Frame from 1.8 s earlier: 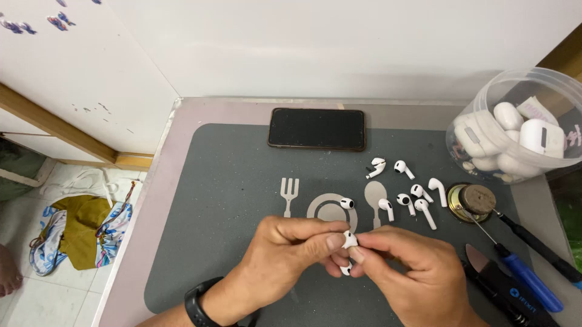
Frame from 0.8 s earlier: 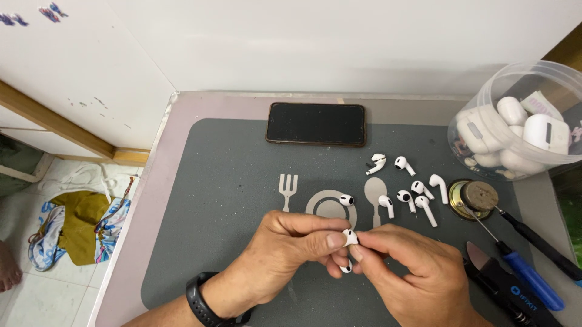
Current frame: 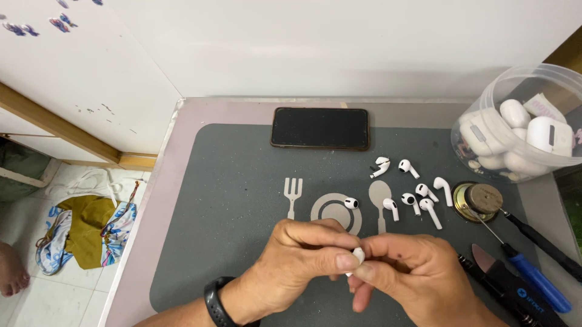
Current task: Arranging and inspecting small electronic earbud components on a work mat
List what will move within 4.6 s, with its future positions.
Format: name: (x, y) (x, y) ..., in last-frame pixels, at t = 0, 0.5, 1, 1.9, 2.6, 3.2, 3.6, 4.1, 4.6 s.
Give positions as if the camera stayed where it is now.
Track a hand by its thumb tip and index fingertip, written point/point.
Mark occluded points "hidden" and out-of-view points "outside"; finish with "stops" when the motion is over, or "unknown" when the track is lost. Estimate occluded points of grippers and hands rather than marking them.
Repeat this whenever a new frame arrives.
white earbud: (358, 256) (362, 255) (358, 241) (363, 247) (363, 242) (361, 236) (360, 239) (357, 235) (358, 235)
left hand: (354, 259)/(361, 248) (352, 252)/(364, 240) (351, 239)/(363, 240) (350, 248)/(362, 234) (350, 244)/(361, 231) (351, 245)/(363, 224) (348, 248)/(361, 224) (344, 241)/(359, 223) (346, 240)/(362, 223)
right hand: (353, 265)/(348, 273) (367, 259)/(366, 282) (357, 250)/(349, 260) (358, 258)/(357, 273) (359, 248)/(356, 258) (361, 237)/(368, 230) (363, 245)/(366, 233) (361, 246)/(360, 235) (359, 243)/(360, 238)

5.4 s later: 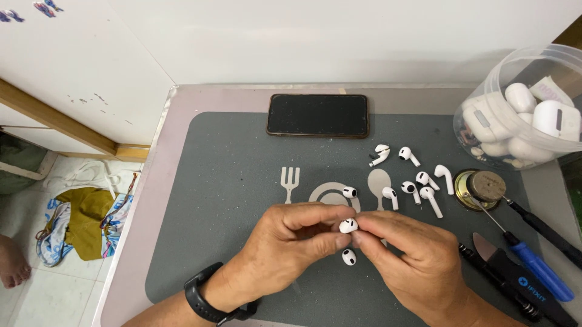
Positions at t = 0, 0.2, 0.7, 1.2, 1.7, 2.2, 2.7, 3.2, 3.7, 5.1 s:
white earbud: (348, 225) (352, 227) (448, 184) (450, 201) stops
white earbud body with stem: hidden hidden (317, 240) (325, 241) (344, 234) (476, 181) (356, 220) (347, 227) (349, 229) (357, 236)
white earbud cap with black mesh: (349, 257) (349, 257) (349, 257) (349, 257) (349, 257) (335, 241) (321, 225) (334, 225) (343, 226) (351, 226)
left hand: (344, 240)/(355, 214) (349, 240)/(361, 217) (310, 205)/(314, 189) (321, 243)/(312, 248) (346, 247)/(349, 257) (363, 266)/(348, 264) (314, 229)/(332, 216) (338, 235)/(336, 228) (335, 222)/(345, 212) (350, 239)/(353, 223)
right hand: (355, 234)/(357, 221) (358, 232)/(361, 223) (458, 186)/(460, 188) (355, 251)/(354, 228) (352, 237)/(342, 226) (457, 198)/(457, 174) (363, 229)/(350, 222) (350, 236)/(340, 243) (351, 239)/(343, 244) (360, 237)/(343, 247)

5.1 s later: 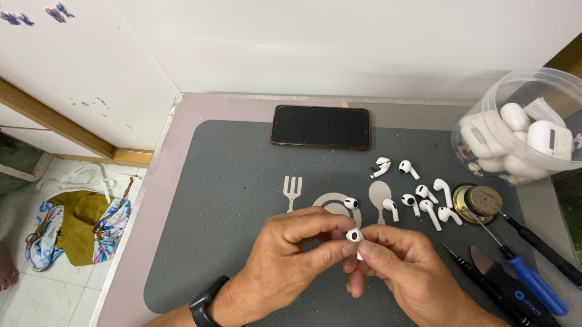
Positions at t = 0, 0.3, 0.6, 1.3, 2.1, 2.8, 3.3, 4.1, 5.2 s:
white earbud body with stem: (359, 245) (356, 247) (356, 250) (357, 253) (357, 246) (347, 250) (334, 174) (331, 179) (331, 179)
white earbud cap with black mesh: (353, 235) (348, 240) (349, 245) (349, 245) (347, 236) (341, 241) (335, 212) (328, 173) (328, 173)
white earbud body with stem: (391, 208) (391, 208) (391, 208) (391, 208) (391, 208) (391, 208) (391, 208) hidden (360, 217)
left hand: (353, 247)/(356, 232) (350, 248)/(350, 232) (347, 256)/(355, 240) (351, 259)/(354, 243) (351, 243)/(354, 238) (347, 244)/(355, 241) (333, 173)/(339, 159) (344, 225)/(351, 212) (309, 227)/(311, 233)
right hand: (361, 247)/(344, 256) (358, 253)/(346, 266) (359, 256)/(345, 269) (358, 251)/(363, 279) (356, 240)/(361, 270) (346, 245)/(353, 279) (329, 297)/(341, 303) (357, 233)/(361, 210) (360, 229)/(346, 232)

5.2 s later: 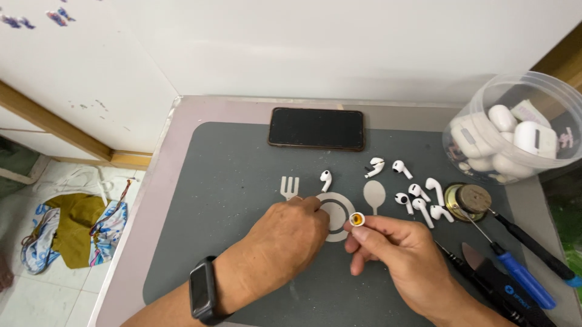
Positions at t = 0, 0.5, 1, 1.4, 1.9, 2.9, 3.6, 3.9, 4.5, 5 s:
white earbud body with stem: (356, 219) (348, 228) (351, 225) (354, 226) (357, 231) (363, 226) (361, 231) (361, 236) stops
white earbud cap with black mesh: hidden hidden (347, 218) (353, 220) (353, 225) (358, 220) (356, 226) (355, 232) stops
left hand: (307, 229)/(309, 235) (301, 231)/(300, 236) (346, 219)/(353, 220) (349, 229)/(356, 218) (350, 230)/(358, 217) (359, 232)/(364, 214) (357, 236)/(363, 219) (355, 243)/(365, 224) stops
right hand: (356, 231)/(343, 233) (349, 237)/(342, 250) (352, 234)/(342, 244) (354, 236)/(344, 249) (357, 238)/(358, 264) (362, 231)/(357, 252) (362, 236)/(364, 260) (361, 244)/(362, 267) (365, 243)/(366, 268) (361, 243)/(373, 273)

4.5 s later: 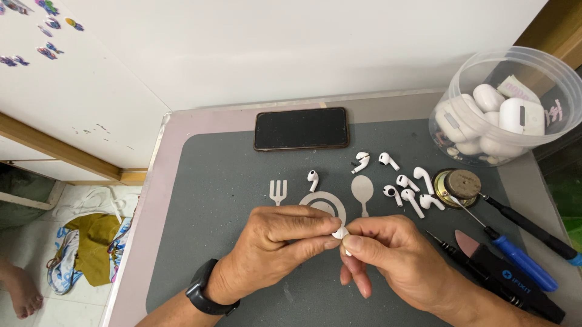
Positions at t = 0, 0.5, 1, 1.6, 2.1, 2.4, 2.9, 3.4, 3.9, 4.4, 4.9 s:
white earbud body with stem: (345, 238) (344, 237) (347, 231) (348, 245) (347, 228) (348, 228) (340, 221) (347, 224) stops
white earbud cap with black mesh: (339, 233) (340, 231) (342, 224) (342, 239) (342, 223) (341, 223) (332, 221) (341, 227) (344, 221) (330, 210) (333, 284)
left hand: (332, 245)/(340, 224) (329, 242)/(342, 223) (335, 235)/(343, 217) (335, 241)/(350, 225) (339, 225)/(344, 215) (337, 219)/(353, 213) (330, 213)/(338, 218) (337, 220)/(349, 221) (337, 219)/(349, 215) (335, 216)/(340, 220) (340, 228)/(345, 219)
right hand: (345, 241)/(350, 265) (343, 241)/(357, 270) (347, 234)/(358, 263) (347, 243)/(355, 272) (348, 227)/(348, 250) (351, 228)/(361, 253) (348, 226)/(341, 229) (353, 219)/(347, 237) (355, 215)/(354, 243) (356, 210)/(351, 240) (355, 215)/(350, 243)

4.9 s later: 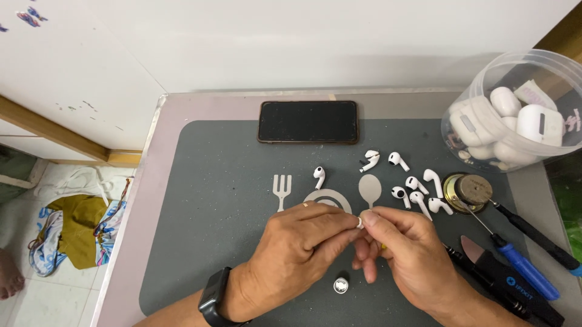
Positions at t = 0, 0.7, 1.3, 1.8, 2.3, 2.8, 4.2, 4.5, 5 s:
white earbud body with stem: (360, 222) (356, 233) (362, 219) (353, 224) (364, 217) (359, 222) stops
white earbud cap with black mesh: (341, 285) (341, 285) (341, 285) (327, 202) (360, 222) (354, 224) (350, 214) (350, 222) (347, 222)
left hand: (355, 232)/(360, 222) (350, 226)/(360, 231) (344, 278)/(331, 271) (332, 209)/(333, 191) (352, 229)/(359, 214) (357, 231)/(356, 223) (350, 226)/(354, 217) (354, 236)/(358, 215) (356, 233)/(358, 230)
right hand: (366, 216)/(359, 245) (364, 225)/(353, 252) (373, 213)/(354, 226) (363, 217)/(356, 245) (366, 213)/(359, 245) (363, 219)/(360, 249) (352, 231)/(346, 221) (353, 236)/(350, 227) (355, 235)/(347, 228)

